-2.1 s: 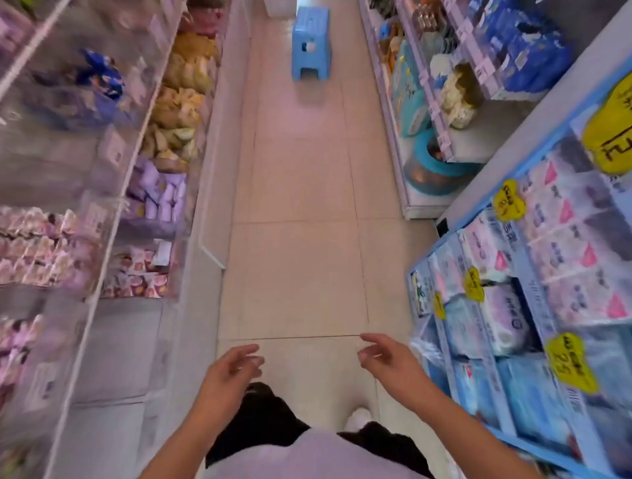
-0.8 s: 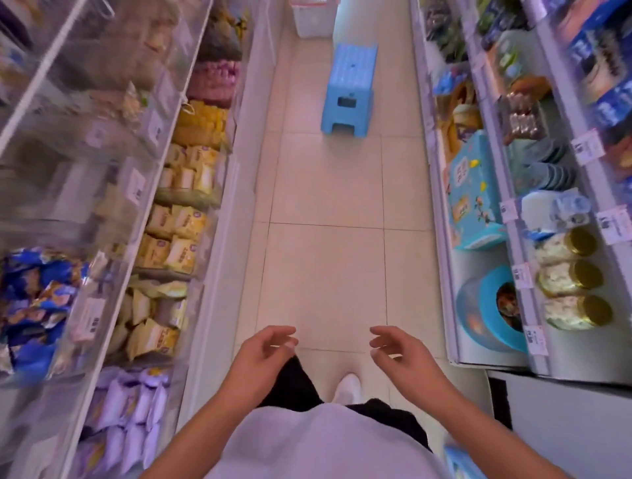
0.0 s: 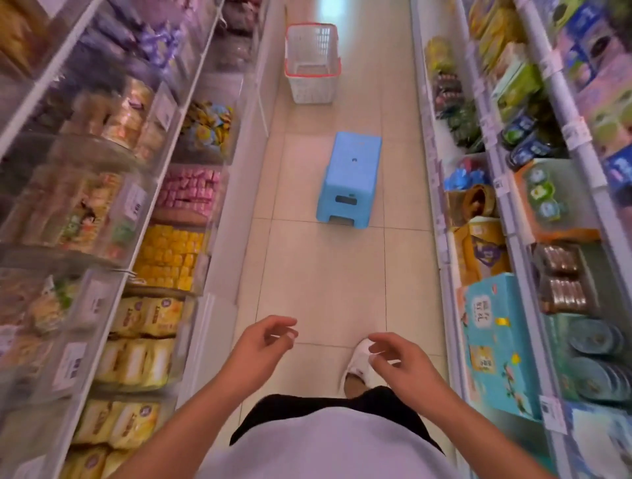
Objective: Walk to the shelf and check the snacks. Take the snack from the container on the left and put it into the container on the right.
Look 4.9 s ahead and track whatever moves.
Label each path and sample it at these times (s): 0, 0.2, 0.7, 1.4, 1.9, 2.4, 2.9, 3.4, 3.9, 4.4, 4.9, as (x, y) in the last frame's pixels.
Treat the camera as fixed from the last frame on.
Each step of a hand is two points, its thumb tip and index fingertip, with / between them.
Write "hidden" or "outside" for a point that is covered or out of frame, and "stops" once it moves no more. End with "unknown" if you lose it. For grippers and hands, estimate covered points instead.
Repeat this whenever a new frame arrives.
bunch of blue snack cups: hidden hidden hidden hidden hidden hidden hidden hidden (213, 118) (202, 105) (203, 96)
left hand: (291, 338)/(297, 326) (310, 271)/(314, 261) (273, 149)/(277, 144) (250, 80)/(251, 78) (219, 80)/(217, 76) (225, 101)/(216, 108) (223, 126)/(211, 122) (222, 124)/(210, 121) (213, 121)/(210, 118) (200, 109)/(197, 113) (203, 94)/(197, 94)
right hand: (372, 360)/(366, 341) (380, 283)/(374, 270) (330, 154)/(328, 153) (296, 76)/(288, 74) (235, 57)/(231, 63) (231, 76)/(219, 85) (227, 118)/(211, 116) (227, 118)/(214, 118) (220, 115)/(210, 116) (206, 94)/(200, 87) (213, 89)/(208, 83)

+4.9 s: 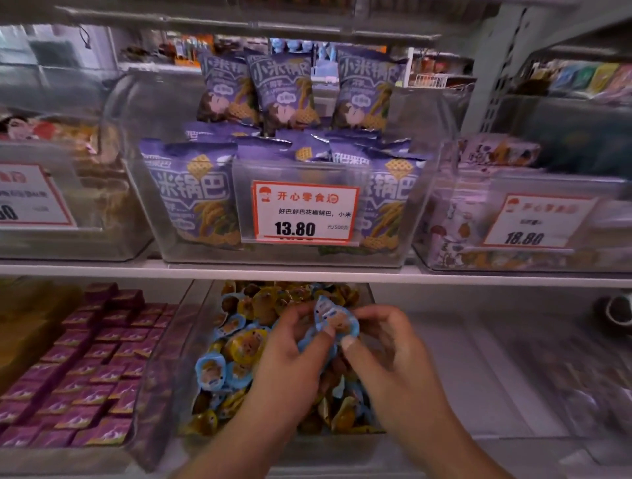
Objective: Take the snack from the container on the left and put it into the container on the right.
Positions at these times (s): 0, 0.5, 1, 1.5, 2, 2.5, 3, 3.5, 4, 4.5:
bunch of blue snack cups: (333, 321) (465, 360) (448, 353) (433, 347) stops
bunch of blue snack cups: hidden hidden hidden hidden (294, 340) (255, 325) (334, 356) (419, 391) stops
bunch of blue snack cups: hidden hidden hidden hidden hidden hidden hidden hidden (213, 371) (239, 374)
left hand: (332, 318)/(326, 304) (449, 358)/(468, 302) (287, 361)/(293, 343) (292, 356)/(293, 326) (285, 347)/(287, 317) (257, 319)/(252, 319) (331, 341)/(335, 320) (282, 342)/(295, 332) (210, 364)/(220, 336) (224, 388)/(218, 359)
right hand: (344, 338)/(350, 316) (467, 338)/(451, 333) (393, 351)/(378, 331) (306, 364)/(300, 326) (309, 344)/(307, 293) (313, 344)/(306, 315) (319, 317)/(300, 324) (438, 319)/(417, 334) (273, 382)/(259, 343) (254, 368)/(256, 346)

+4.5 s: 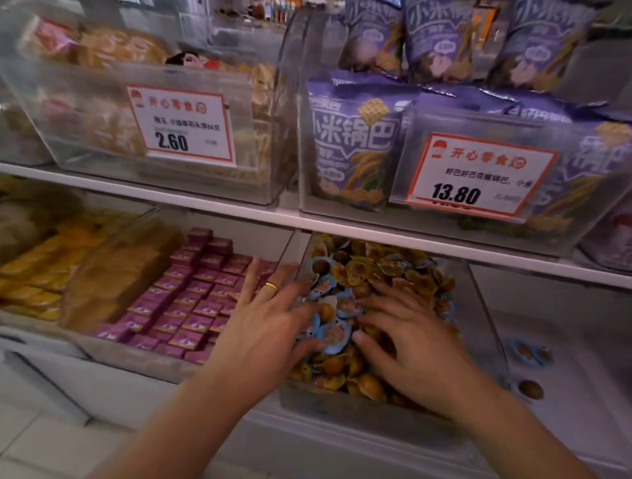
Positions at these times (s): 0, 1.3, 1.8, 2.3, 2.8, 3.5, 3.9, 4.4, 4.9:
bunch of blue snack cups: (334, 334) (394, 291) (537, 343) (544, 392) hidden hidden hidden hidden hidden
bunch of blue snack cups: hidden hidden hidden hidden hidden (330, 309) (338, 304) (356, 295) (394, 295)
left hand: (320, 344)/(312, 316) (372, 279)/(391, 277) (531, 340)/(520, 336) (465, 333)/(475, 328) (307, 327)/(316, 308) (316, 341)/(326, 326) (330, 325)/(335, 310) (333, 329)/(342, 310) (392, 295)/(368, 286)
right hand: (356, 331)/(349, 311) (424, 288)/(422, 282) (544, 300)/(501, 300) (558, 337)/(534, 347) (452, 322)/(437, 307) (363, 331)/(351, 308) (349, 347)/(340, 307) (367, 301)/(374, 288) (419, 277)/(410, 279)

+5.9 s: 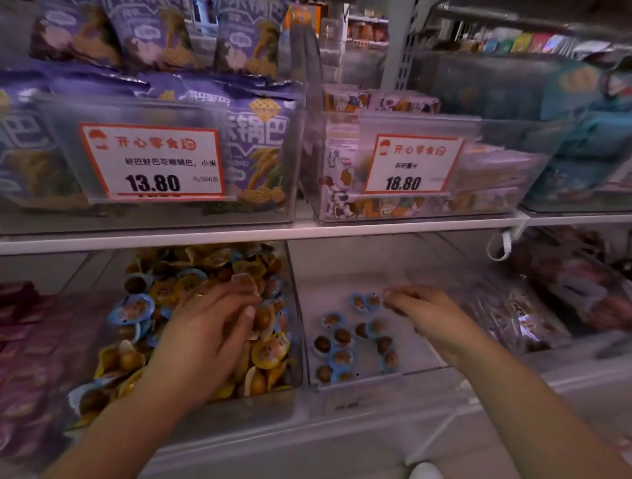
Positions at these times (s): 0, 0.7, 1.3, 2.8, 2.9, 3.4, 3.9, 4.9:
bunch of blue snack cups: hidden hidden (185, 304) (8, 318) (17, 319) (202, 335) (369, 314) hidden
left hand: (251, 311)/(262, 303) (180, 334)/(183, 308) (186, 316)/(177, 281) (31, 316)/(15, 303) (39, 318)/(27, 303) (180, 327)/(188, 296) (213, 324)/(241, 309) (88, 356)/(109, 309)
right hand: (385, 295)/(380, 296) (209, 304)/(197, 280) (201, 299)/(191, 293) (121, 320)/(126, 283) (132, 315)/(133, 284) (202, 296)/(168, 319) (355, 294)/(349, 288) (108, 351)/(116, 306)

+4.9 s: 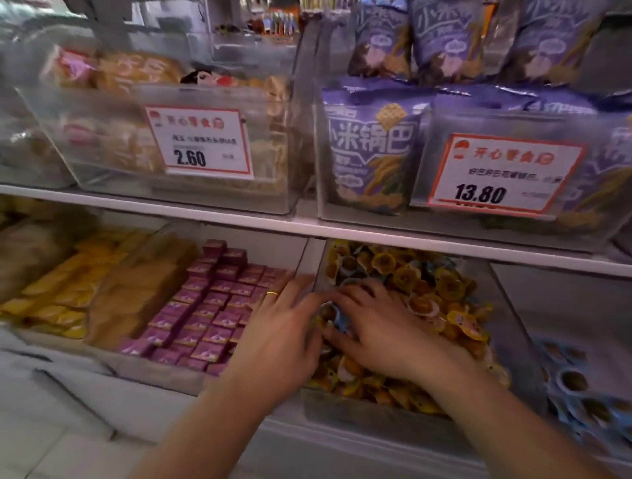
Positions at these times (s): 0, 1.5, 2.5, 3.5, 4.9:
bunch of blue snack cups: (333, 315) (523, 324) hidden hidden hidden
bunch of blue snack cups: hidden hidden hidden (337, 307) (415, 274)
left hand: (314, 328)/(332, 292) (551, 356)/(518, 298) (349, 310)/(352, 290) (320, 317)/(325, 290) (359, 319)/(371, 307)
right hand: (325, 328)/(324, 289) (511, 317)/(504, 306) (511, 298)/(491, 286) (341, 308)/(329, 255) (394, 279)/(396, 265)

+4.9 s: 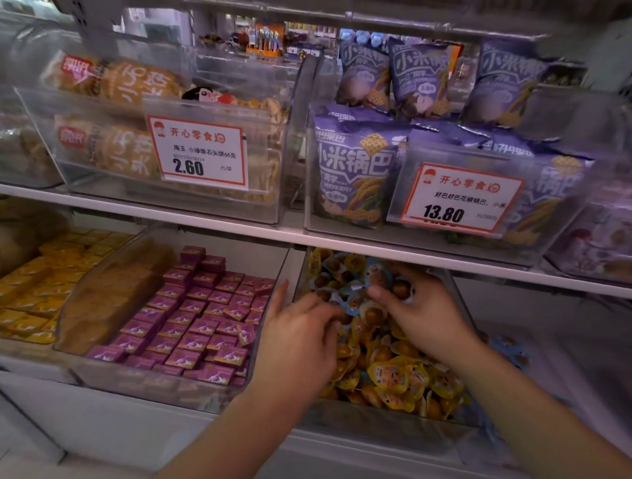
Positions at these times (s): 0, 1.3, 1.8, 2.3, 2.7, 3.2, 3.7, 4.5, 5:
bunch of blue snack cups: (387, 283) (540, 384) hidden hidden hidden hidden hidden hidden hidden
bunch of blue snack cups: hidden hidden (349, 305) (344, 303) (358, 302) (357, 302) (355, 290) (366, 294) (413, 314)
left hand: (335, 324)/(347, 313) (415, 339)/(411, 316) (355, 369)/(369, 364) (343, 320)/(338, 287) (349, 312)/(348, 290) (358, 308)/(350, 301) (356, 289)/(344, 293) (351, 279)/(342, 282) (389, 305)/(380, 300)
right hand: (368, 288)/(370, 274) (561, 326)/(548, 320) (370, 323)/(357, 294) (337, 320)/(327, 281) (368, 298)/(362, 290) (409, 294)/(405, 279) (383, 303)/(370, 293) (393, 271)/(386, 278) (436, 288)/(415, 296)

